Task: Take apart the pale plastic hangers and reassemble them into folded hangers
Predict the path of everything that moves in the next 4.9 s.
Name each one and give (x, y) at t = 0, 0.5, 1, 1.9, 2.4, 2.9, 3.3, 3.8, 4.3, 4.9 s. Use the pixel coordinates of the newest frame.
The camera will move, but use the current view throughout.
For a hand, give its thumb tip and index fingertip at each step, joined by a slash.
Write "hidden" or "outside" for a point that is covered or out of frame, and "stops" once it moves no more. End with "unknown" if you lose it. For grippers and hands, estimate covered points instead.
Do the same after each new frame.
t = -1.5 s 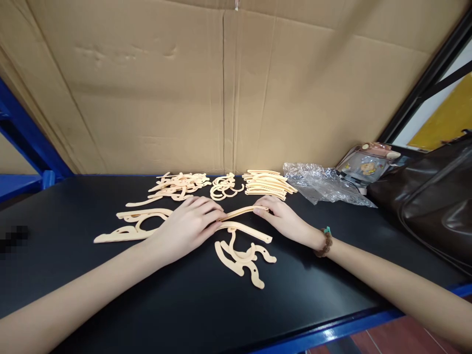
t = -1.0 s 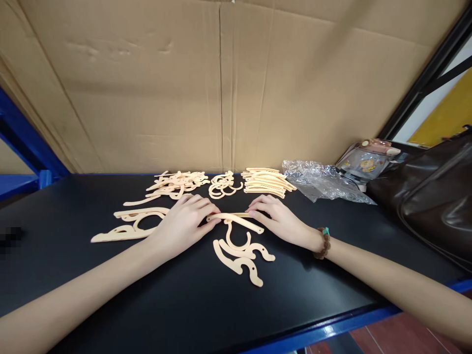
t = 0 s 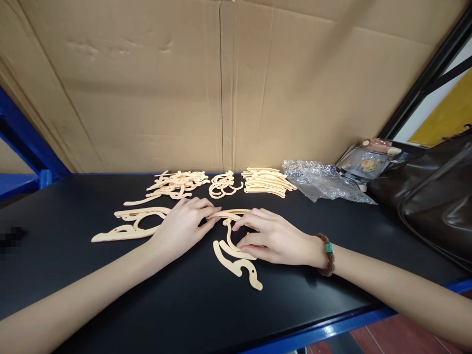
pale curved hanger arm: (232, 211) (230, 211) (229, 210) (220, 211) (227, 201) (239, 215) (236, 219) (226, 237) (223, 232) (224, 245)
pale plastic hanger hook: (230, 239) (235, 241) (238, 236) (275, 230) (272, 205) (265, 223) (264, 219) (259, 230) (258, 217) (257, 217)
pale wavy hanger end piece: (246, 253) (252, 257) (280, 273) stops
left hand: (220, 215)/(222, 212) (218, 213)/(222, 211) (219, 217)/(214, 219) (222, 220)/(214, 219) (217, 204)/(209, 222) (221, 214)/(215, 230) (229, 219)/(205, 234) (238, 240)/(232, 242) (233, 234)/(233, 230) (243, 246)/(236, 238)
right hand: (242, 251)/(240, 252) (240, 252)/(250, 242) (248, 234)/(245, 239) (274, 226)/(274, 227) (270, 202)/(270, 201) (254, 215)/(252, 221) (255, 207)/(256, 204) (244, 238)/(255, 235) (255, 215)/(253, 217) (251, 219)/(245, 211)

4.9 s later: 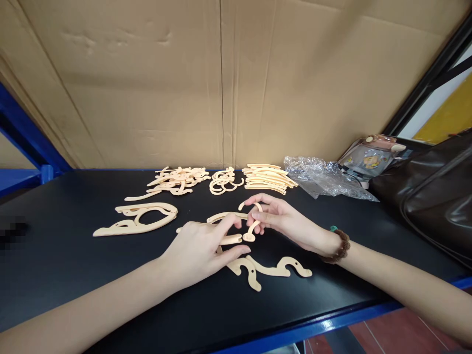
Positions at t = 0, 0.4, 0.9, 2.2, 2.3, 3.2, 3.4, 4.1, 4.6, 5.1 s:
pale plastic hanger hook: (257, 212) (257, 210) (254, 207) (248, 203) (246, 204) (241, 210) (242, 210) (253, 206) stops
left hand: (243, 242)/(236, 233) (237, 236)/(240, 228) (234, 234)/(237, 231) (237, 233)/(226, 240) (236, 234)/(225, 241) (236, 235)/(228, 243) (236, 236)/(228, 243) (239, 237)/(231, 242) (237, 236)/(236, 230) (236, 237)/(235, 235)
right hand: (251, 214)/(244, 207) (250, 214)/(243, 204) (245, 229)/(237, 221) (245, 231)/(241, 227) (244, 232)/(241, 229) (242, 238)/(246, 230) (241, 239)/(244, 231) (241, 238)/(241, 238) (244, 234)/(256, 233) (243, 235)/(263, 235)

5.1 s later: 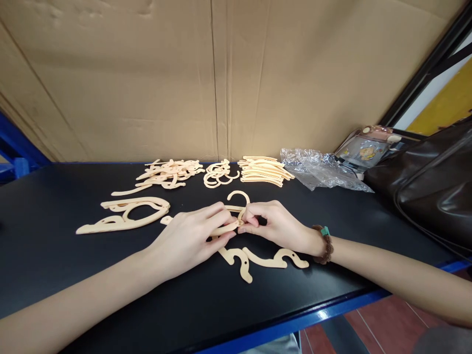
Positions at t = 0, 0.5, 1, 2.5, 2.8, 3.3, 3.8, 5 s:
pale curved hanger arm: (213, 232) (212, 226) (196, 209) (197, 217) (198, 216) (192, 227) (189, 234) (191, 240)
pale curved hanger arm: (232, 207) (232, 207) (234, 210) (239, 211) (241, 208) (243, 211) (242, 216) (240, 217)
pale plastic hanger hook: (246, 201) (244, 196) (222, 193) (222, 185) (220, 182) (225, 191) (231, 196) (233, 203)
left hand: (231, 231)/(230, 229) (228, 223)/(228, 218) (216, 204)/(215, 204) (220, 209)/(222, 210) (220, 200)/(212, 217) (222, 207)/(222, 215) (223, 215)/(225, 219) (225, 219)/(221, 229)
right hand: (239, 228)/(259, 228) (241, 222)/(260, 223) (254, 204)/(247, 205) (247, 206)/(250, 215) (247, 206)/(245, 211) (245, 212)/(245, 214) (245, 217)/(243, 217) (244, 216)/(242, 214)

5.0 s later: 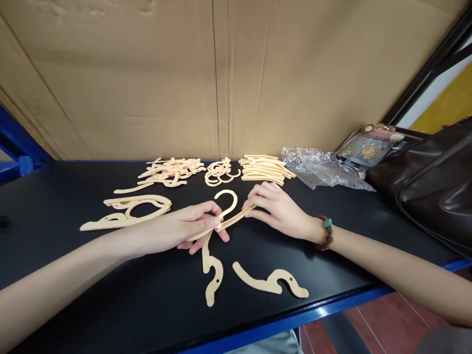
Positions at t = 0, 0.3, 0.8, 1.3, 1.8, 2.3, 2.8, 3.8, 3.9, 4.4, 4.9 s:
pale curved hanger arm: (193, 237) (192, 237) (190, 238) (188, 241) (187, 244) (189, 239) (192, 235) (204, 207) (205, 206) (215, 209) (232, 230)
pale curved hanger arm: (241, 214) (241, 215) (242, 216) (241, 220) (241, 226) (240, 228) (240, 226) (248, 194) (249, 195) (253, 195) (239, 192)
pale plastic hanger hook: (234, 201) (234, 205) (233, 200) (234, 201) (234, 205) (232, 203) (229, 201) (227, 169) (228, 169) (226, 185) (236, 195)
left hand: (227, 216)/(223, 227) (227, 219)/(232, 225) (231, 221)/(234, 224) (231, 224)/(236, 226) (231, 232)/(234, 232) (226, 222)/(231, 227) (225, 217)/(229, 224) (219, 208)/(217, 207) (216, 207)/(217, 206) (206, 209)/(224, 208) (216, 227)/(242, 228)
right hand: (245, 213)/(243, 212) (245, 216)/(243, 215) (244, 216)/(245, 216) (244, 218)/(245, 219) (242, 223)/(247, 225) (244, 224)/(247, 227) (242, 222)/(247, 226) (248, 199)/(257, 203) (246, 204)/(262, 203) (250, 202)/(255, 188) (249, 207)/(242, 198)

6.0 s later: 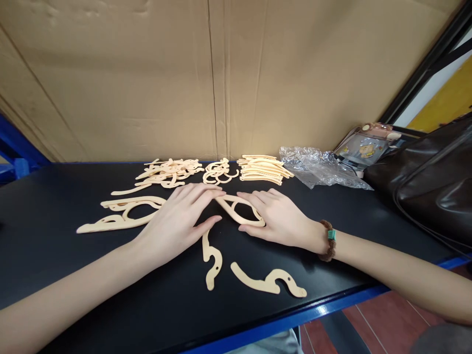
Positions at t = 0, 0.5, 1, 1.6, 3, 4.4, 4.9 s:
pale curved hanger arm: (236, 216) (243, 208) (250, 205) (254, 206) (255, 225) (244, 233) (245, 232)
pale curved hanger arm: (239, 200) (247, 199) (252, 197) (255, 197) (276, 198) (293, 209) (293, 209)
pale plastic hanger hook: (237, 204) (247, 202) hidden hidden (270, 202) (282, 196) (281, 196)
pale wavy hanger end piece: (208, 252) (208, 252) (208, 251) (211, 228) (212, 228) (213, 231) (214, 231)
left hand: (221, 216)/(225, 197) (190, 215)/(214, 220) (212, 256)/(234, 252) (215, 220)/(233, 219) (232, 238)/(215, 230) (231, 237)/(211, 239) (231, 235)/(209, 241)
right hand: (239, 229)/(237, 196) (245, 221)/(247, 206) (250, 214)/(242, 200) (252, 209)/(257, 208) (246, 227)/(242, 221) (234, 240)/(237, 238) (233, 238)/(243, 239)

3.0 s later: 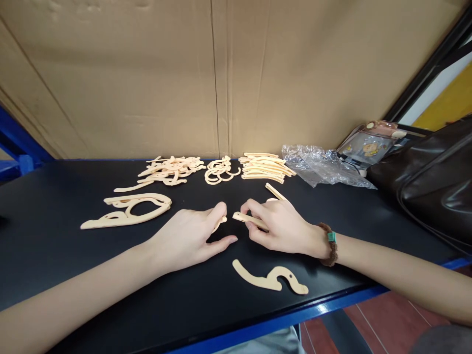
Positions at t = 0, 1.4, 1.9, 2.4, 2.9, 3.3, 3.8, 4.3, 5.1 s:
pale curved hanger arm: (257, 222) (247, 230) stops
pale curved hanger arm: (279, 196) (296, 207) (296, 207) (302, 211) (308, 218) (305, 215) (305, 217) (303, 216) (299, 216)
pale plastic hanger hook: (272, 200) (285, 194) (284, 194) (288, 192) (291, 193) (287, 193) (287, 194) (282, 197) (279, 198)
pale wavy hanger end piece: (215, 225) (216, 228) (216, 228) (215, 234) (213, 230) (214, 232) (215, 232) (215, 233) (211, 236)
left hand: (234, 235)/(218, 228) (233, 234)/(213, 236) (233, 233)/(211, 238) (229, 239)/(209, 243) (230, 236)/(205, 238) (230, 238)/(209, 240) (228, 234)/(209, 241) (229, 234)/(210, 241) (236, 243)/(205, 240)
right hand: (248, 225)/(244, 218) (237, 237)/(239, 235) (235, 236)/(245, 236) (237, 238)/(250, 236) (238, 237)/(249, 235) (237, 241)/(247, 238) (237, 240)/(247, 239) (235, 238)/(246, 237) (237, 243)/(241, 241)

